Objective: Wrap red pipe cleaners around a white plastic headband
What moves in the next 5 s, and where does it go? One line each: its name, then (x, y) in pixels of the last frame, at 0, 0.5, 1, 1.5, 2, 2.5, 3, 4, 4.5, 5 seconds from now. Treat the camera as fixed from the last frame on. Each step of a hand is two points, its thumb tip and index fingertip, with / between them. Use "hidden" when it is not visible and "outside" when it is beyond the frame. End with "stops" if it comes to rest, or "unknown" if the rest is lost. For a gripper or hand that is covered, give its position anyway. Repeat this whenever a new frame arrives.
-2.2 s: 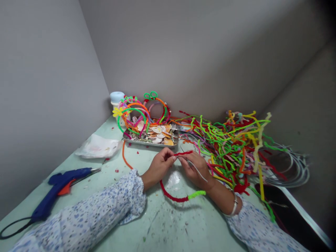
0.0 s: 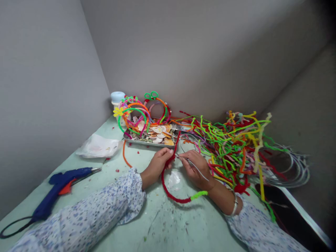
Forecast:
left hand: (174, 151)/(172, 158) (176, 158)/(175, 156) (177, 158)/(175, 155) (177, 158)/(175, 155) (177, 157)/(177, 157) (176, 157)/(177, 158) (176, 157)/(178, 158) (176, 157)/(178, 157) (174, 156)/(177, 158) (177, 157)/(176, 162)

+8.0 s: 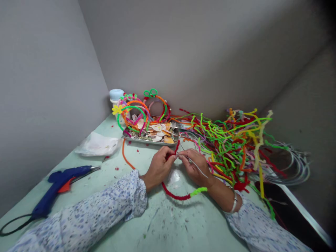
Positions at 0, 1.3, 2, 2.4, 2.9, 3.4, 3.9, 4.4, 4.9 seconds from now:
left hand: (175, 155)/(174, 157) (176, 154)/(174, 158) (174, 156)/(172, 160) (174, 151)/(174, 157) (175, 156)/(176, 155) (176, 154)/(179, 153) stops

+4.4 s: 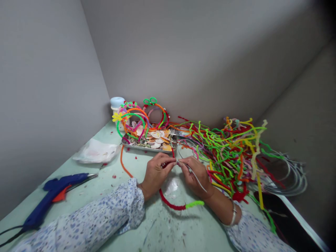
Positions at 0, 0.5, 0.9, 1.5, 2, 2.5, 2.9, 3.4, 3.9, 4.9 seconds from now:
white headband wrapped with red and green pipe cleaners: (163, 197) (163, 198) (163, 200) (164, 199) (163, 200) (164, 196) (163, 195) (164, 184) (161, 169) (156, 170)
left hand: (175, 163)/(177, 161) (175, 162)/(177, 162) (175, 163)/(177, 164) (175, 162)/(176, 164) (175, 163)/(176, 165) (175, 163)/(175, 167) (177, 163)/(175, 168) (173, 157)/(176, 162) (169, 155)/(169, 157) (166, 149)/(169, 157)
right hand: (181, 165)/(178, 163) (182, 166)/(179, 165) (181, 166)/(177, 165) (182, 166)/(178, 165) (181, 166)/(177, 165) (181, 165)/(177, 164) (181, 166)/(177, 165) (183, 162)/(180, 162) (188, 156)/(185, 151) (184, 156)/(183, 164)

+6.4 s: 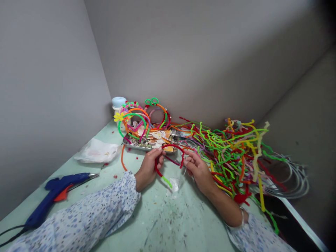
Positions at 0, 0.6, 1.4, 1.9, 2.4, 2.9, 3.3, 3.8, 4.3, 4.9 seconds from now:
white headband wrapped with red and green pipe cleaners: (156, 162) (156, 189) (156, 193) stops
left hand: (162, 148)/(164, 154) (174, 161)/(174, 162) (175, 165)/(174, 166) (175, 165)/(174, 167) (176, 165)/(174, 166) (176, 165)/(174, 167) (174, 161)/(173, 164) stops
right hand: (184, 160)/(183, 152) (180, 166)/(175, 163) (181, 170)/(177, 167) (178, 167)/(180, 170) (178, 166)/(180, 170) (178, 166)/(181, 171) (179, 166)/(180, 165) (180, 167)/(177, 166) stops

